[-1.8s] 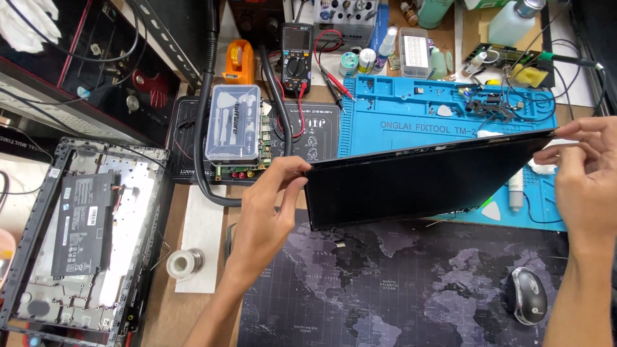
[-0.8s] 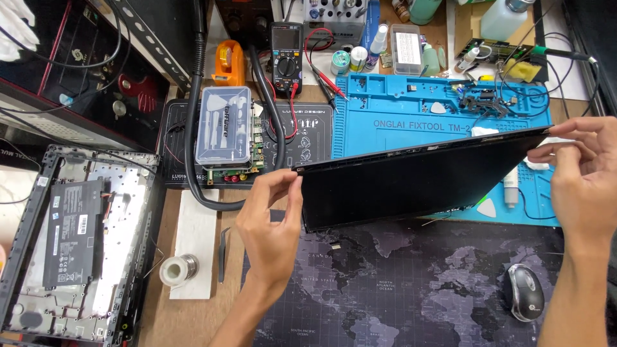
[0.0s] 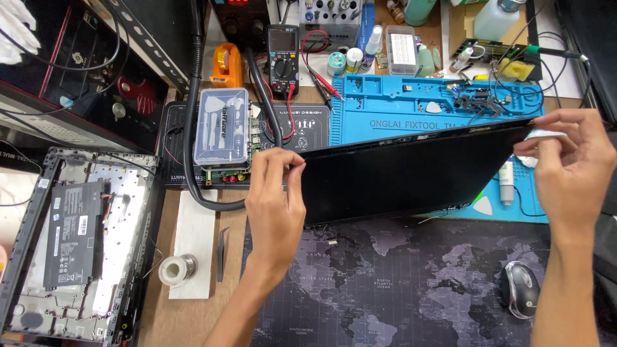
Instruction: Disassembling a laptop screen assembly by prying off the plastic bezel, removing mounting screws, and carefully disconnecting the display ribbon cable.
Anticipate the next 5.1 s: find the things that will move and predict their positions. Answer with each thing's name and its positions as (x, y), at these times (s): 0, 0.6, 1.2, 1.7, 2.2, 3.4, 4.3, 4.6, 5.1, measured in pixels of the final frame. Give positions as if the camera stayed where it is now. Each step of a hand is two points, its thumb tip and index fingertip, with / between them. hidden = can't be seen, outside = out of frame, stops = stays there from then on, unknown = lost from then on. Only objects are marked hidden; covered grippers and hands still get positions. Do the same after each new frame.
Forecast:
laptop LCD panel: (405, 175) (402, 173) (401, 172) (409, 170) (402, 171) (381, 168) (379, 176) (380, 176) (379, 182)
black laptop lid back cover: (405, 173) (402, 170) (401, 169) (409, 167) (402, 169) (381, 170) (379, 177) (380, 178) (379, 182)
left hand: (296, 167)/(301, 166) (299, 156)/(302, 151) (296, 160)/(302, 162) (330, 147)/(332, 140) (322, 152)/(313, 138) (298, 132)/(294, 114) (296, 140)/(292, 122) (296, 142)/(293, 125) (299, 145)/(297, 127)
right hand: (549, 138)/(544, 125) (541, 136)/(532, 119) (539, 136)/(533, 121) (537, 137)/(532, 119) (532, 131)/(528, 116) (350, 244)/(349, 221) (351, 247)/(351, 243) (329, 253)/(329, 250) (331, 244)/(334, 249)

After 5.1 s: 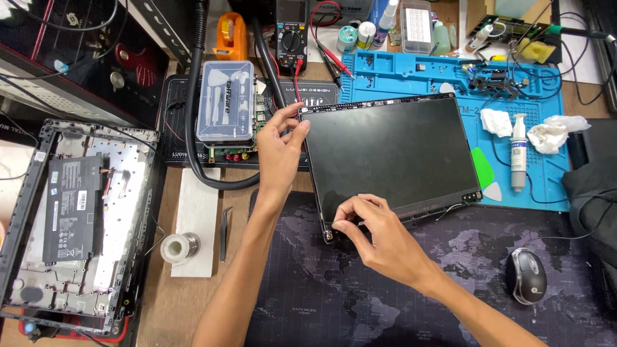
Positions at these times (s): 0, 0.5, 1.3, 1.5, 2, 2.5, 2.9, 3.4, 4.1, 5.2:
laptop LCD panel: (390, 162) (393, 164) (400, 183) (398, 180) (399, 182) (402, 181) (404, 182) (403, 184) (404, 188) (413, 177)
black laptop lid back cover: (390, 163) (393, 164) (400, 183) (398, 180) (399, 182) (402, 181) (404, 182) (403, 184) (404, 188) (413, 177)
left hand: (307, 122)/(305, 104) (310, 122)/(304, 103) (311, 144)/(312, 134) (310, 144)/(312, 132) (313, 147)/(313, 136) (316, 144)/(317, 132) (312, 144)/(314, 132) (315, 143)/(317, 131) (313, 141)/(318, 144) (316, 147)/(324, 144)
right hand: (338, 224)/(341, 230) (340, 235)/(343, 240) (338, 123)/(319, 122) (341, 122)/(320, 121) (334, 119)/(321, 124) (322, 129)/(324, 125) (321, 146)/(324, 139) (317, 138)/(328, 141) (317, 146)/(327, 150) (327, 143)/(331, 142)

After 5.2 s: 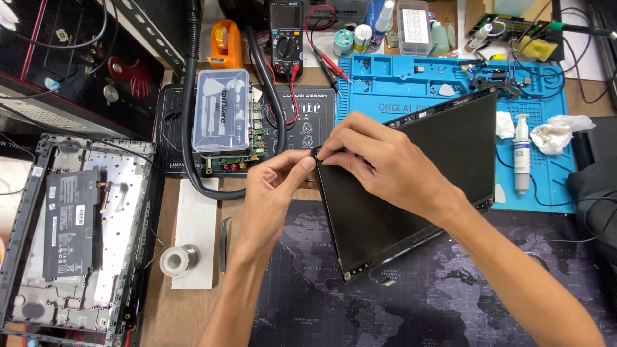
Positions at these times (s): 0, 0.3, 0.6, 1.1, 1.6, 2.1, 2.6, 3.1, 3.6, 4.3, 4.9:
left hand: (313, 159)/(322, 154) (309, 159)/(318, 155) (309, 156)/(318, 153) (314, 162)/(322, 160) (317, 160)/(323, 159) (321, 162)/(326, 159) (320, 163)/(326, 162) (336, 193)/(335, 172) (332, 197)/(331, 189) (331, 191)/(332, 183) (335, 193)/(334, 184)
right hand: (324, 156)/(328, 155) (327, 159)/(330, 161) (323, 164)/(328, 164) (331, 168)/(328, 173) (334, 170)/(329, 167) (335, 168)/(332, 172) (345, 153)/(341, 140) (352, 149)/(350, 144) (352, 153)/(349, 150) (334, 173)/(331, 177) (348, 168)/(345, 172)

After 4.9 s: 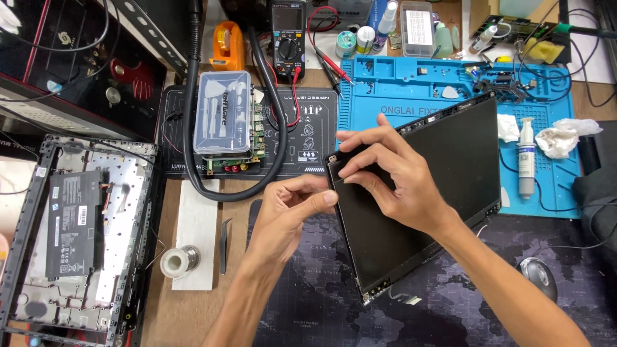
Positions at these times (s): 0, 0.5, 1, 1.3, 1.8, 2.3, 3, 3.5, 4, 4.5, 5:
left hand: (335, 196)/(334, 188) (334, 194)/(336, 189) (328, 180)/(330, 185) (327, 179)/(329, 182) (332, 182)/(333, 183) (337, 191)/(336, 172) (331, 192)/(330, 177) (328, 194)/(329, 178) (328, 194)/(329, 177) (332, 199)/(333, 181) (334, 201)/(331, 188)
right hand: (348, 172)/(345, 175) (351, 180)/(352, 189) (358, 172)/(358, 181) (355, 188)/(357, 185) (345, 191)/(344, 193) (348, 198)/(345, 195) (344, 194)/(344, 194) (342, 199)/(341, 200) (343, 194)/(341, 195) (355, 154)/(336, 154) (353, 152)/(339, 163)

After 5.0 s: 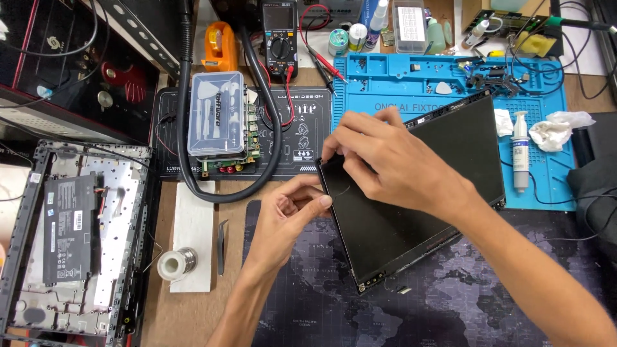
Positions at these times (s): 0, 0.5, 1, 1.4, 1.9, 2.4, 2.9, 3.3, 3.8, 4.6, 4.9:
laptop LCD panel: (415, 190) (417, 191) (416, 194) (408, 185) (402, 176) (401, 179) (403, 177) (400, 179) (397, 180) stops
black laptop lid back cover: (415, 190) (417, 190) (416, 193) (408, 186) (402, 177) (402, 178) (403, 177) (398, 180) (396, 182) (400, 187) (400, 187)
left hand: (330, 200)/(326, 187) (330, 203)/(332, 190) (329, 203)/(328, 187) (320, 180)/(303, 150) (318, 192)/(324, 196) (316, 196)/(316, 178) (311, 179)/(322, 170) (324, 187)/(328, 174) (332, 190)/(324, 171) (329, 194)/(316, 176) (331, 194)/(322, 174)
right hand: (347, 151)/(333, 162) (337, 153)/(338, 169) (326, 179)/(340, 182) (316, 148)/(322, 156) (303, 133)/(311, 145) (303, 138)/(309, 150) (328, 145)/(327, 143) (380, 143)/(376, 145) (519, 158)/(513, 152) (501, 168)/(491, 166) (492, 174)/(486, 167)

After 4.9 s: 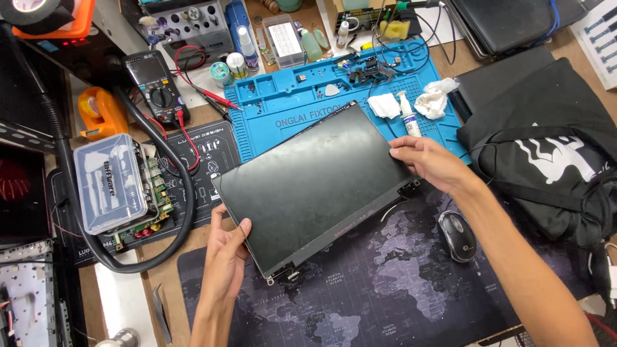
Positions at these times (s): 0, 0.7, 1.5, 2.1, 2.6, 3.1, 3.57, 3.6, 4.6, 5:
laptop LCD panel: (313, 189) (313, 188) (300, 197) (314, 202) (322, 202) (302, 158) (289, 127) (288, 126) (330, 201) (305, 217)
left hand: (248, 221)/(237, 204) (247, 219)/(235, 208) (233, 231)/(220, 217) (235, 230)/(227, 214) (238, 228)/(226, 213) (185, 203)/(217, 199) (197, 168)/(161, 138) (201, 163)/(167, 131) (204, 141)/(205, 111) (235, 211)/(218, 213)
right hand: (391, 153)/(387, 147) (389, 149)/(383, 147) (387, 146)/(384, 143) (423, 128)/(412, 126) (431, 173)/(385, 164) (381, 122)/(377, 120) (373, 87)/(371, 78) (372, 87)/(370, 76) (413, 216)/(404, 202) (381, 246)/(373, 216)

